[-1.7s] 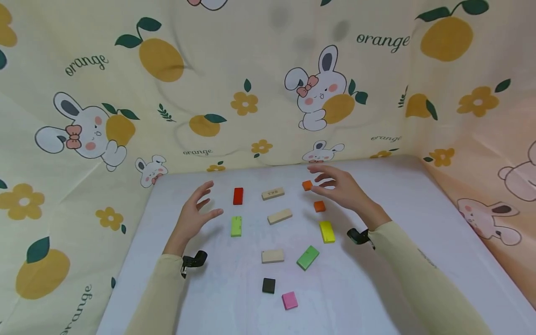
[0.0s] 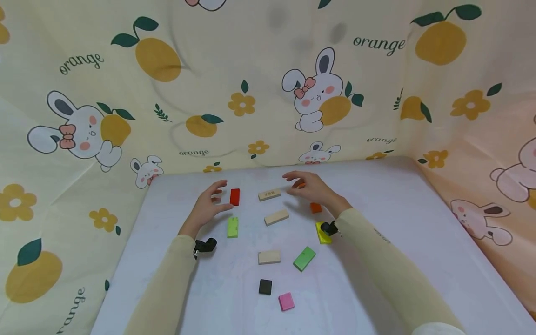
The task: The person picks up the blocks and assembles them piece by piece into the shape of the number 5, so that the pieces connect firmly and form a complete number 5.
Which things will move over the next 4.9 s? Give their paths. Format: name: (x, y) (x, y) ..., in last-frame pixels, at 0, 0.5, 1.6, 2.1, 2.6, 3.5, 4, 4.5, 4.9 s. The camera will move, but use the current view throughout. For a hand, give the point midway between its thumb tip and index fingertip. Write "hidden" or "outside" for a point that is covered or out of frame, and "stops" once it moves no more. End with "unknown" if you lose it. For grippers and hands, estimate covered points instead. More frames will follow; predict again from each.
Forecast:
red rectangular block: (234, 196) (234, 196) (235, 195) (235, 195) (235, 195) (249, 190) (257, 191) stops
left hand: (234, 192) (238, 194) (242, 195) (242, 196) (242, 196) (258, 191) (266, 193) (266, 196) (267, 192)
right hand: (290, 184) (287, 188) (279, 191) (280, 192) (281, 192) (282, 186) (284, 187) (284, 191) (286, 185)

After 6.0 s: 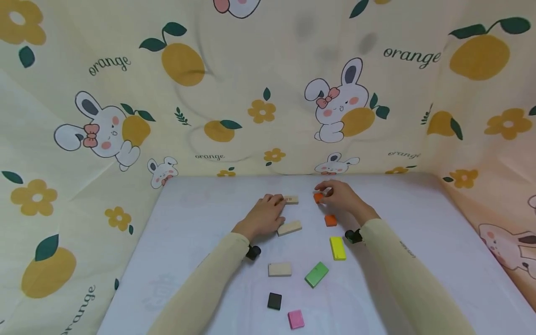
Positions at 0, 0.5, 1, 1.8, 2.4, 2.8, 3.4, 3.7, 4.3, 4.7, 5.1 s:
small orange square block: (319, 197) (319, 197) (314, 194) (305, 196) (302, 199) stops
left hand: (290, 208) (289, 206) (290, 207) (291, 207) (291, 206) (291, 206) (291, 207) (291, 207) (292, 205) (293, 203) (272, 197)
right hand: (323, 195) (323, 197) (318, 194) (308, 196) (305, 200) (304, 201) (304, 201) (304, 201) (306, 197) (308, 193) (304, 190)

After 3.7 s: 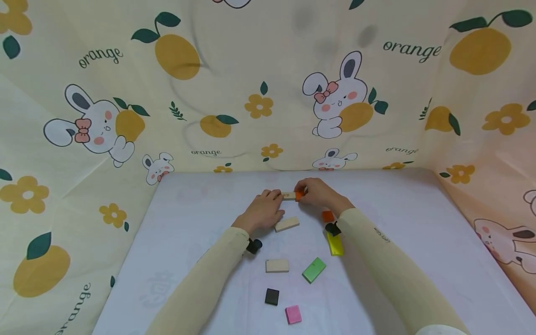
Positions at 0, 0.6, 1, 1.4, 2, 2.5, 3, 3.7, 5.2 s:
lime green rectangular block: hidden hidden hidden (241, 231) (241, 231) (240, 231) (240, 231) (241, 232) (267, 218)
left hand: (288, 203) (290, 201) (290, 200) (270, 194) (248, 226) (249, 229) (248, 229) (249, 233) (276, 218)
right hand: (301, 197) (304, 194) (306, 189) (302, 187) (284, 195) (282, 200) stops

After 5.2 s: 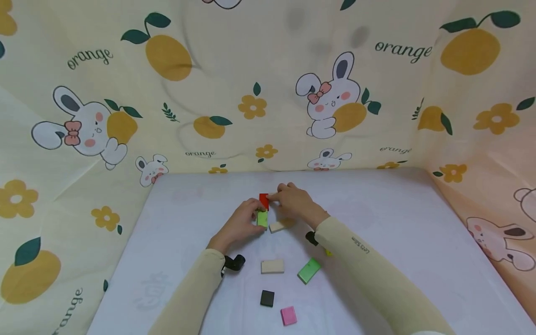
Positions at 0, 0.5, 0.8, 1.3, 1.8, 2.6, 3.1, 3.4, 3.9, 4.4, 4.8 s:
right hand: (277, 202) (277, 202) (276, 203) (277, 202) (277, 202) (278, 202) (283, 209) (283, 223) stops

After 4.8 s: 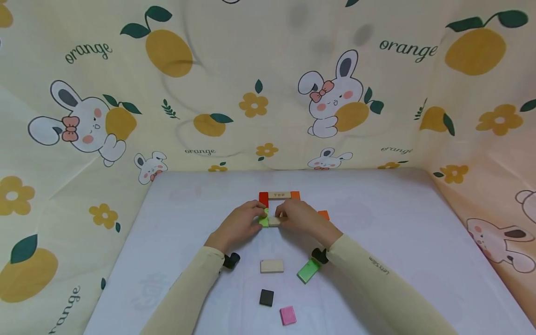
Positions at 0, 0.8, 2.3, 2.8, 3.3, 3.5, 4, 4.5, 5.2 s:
small orange square block: (324, 215) (324, 215) (324, 215) (324, 215) (323, 216) (322, 216) (321, 212) (315, 212) (306, 216)
left hand: (269, 223) (269, 223) (284, 230) (285, 236) (286, 236) stops
right hand: (283, 220) (282, 222) (330, 202) (327, 214) (326, 216) (326, 217) (323, 213) (319, 213) (309, 216)

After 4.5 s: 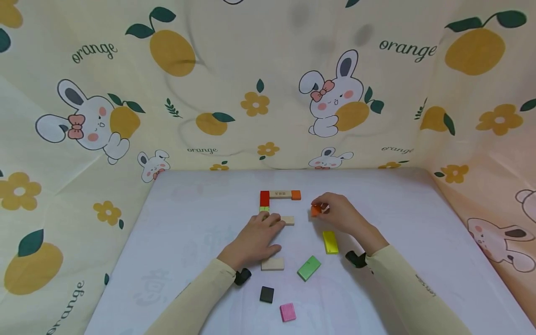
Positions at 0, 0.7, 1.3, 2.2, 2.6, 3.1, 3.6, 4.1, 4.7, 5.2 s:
small orange square block: (316, 210) (307, 215) (299, 219) stops
right hand: (320, 211) (310, 215) (302, 220) (300, 221) (300, 220) (301, 221) (301, 221) (313, 214) (334, 227) (329, 239)

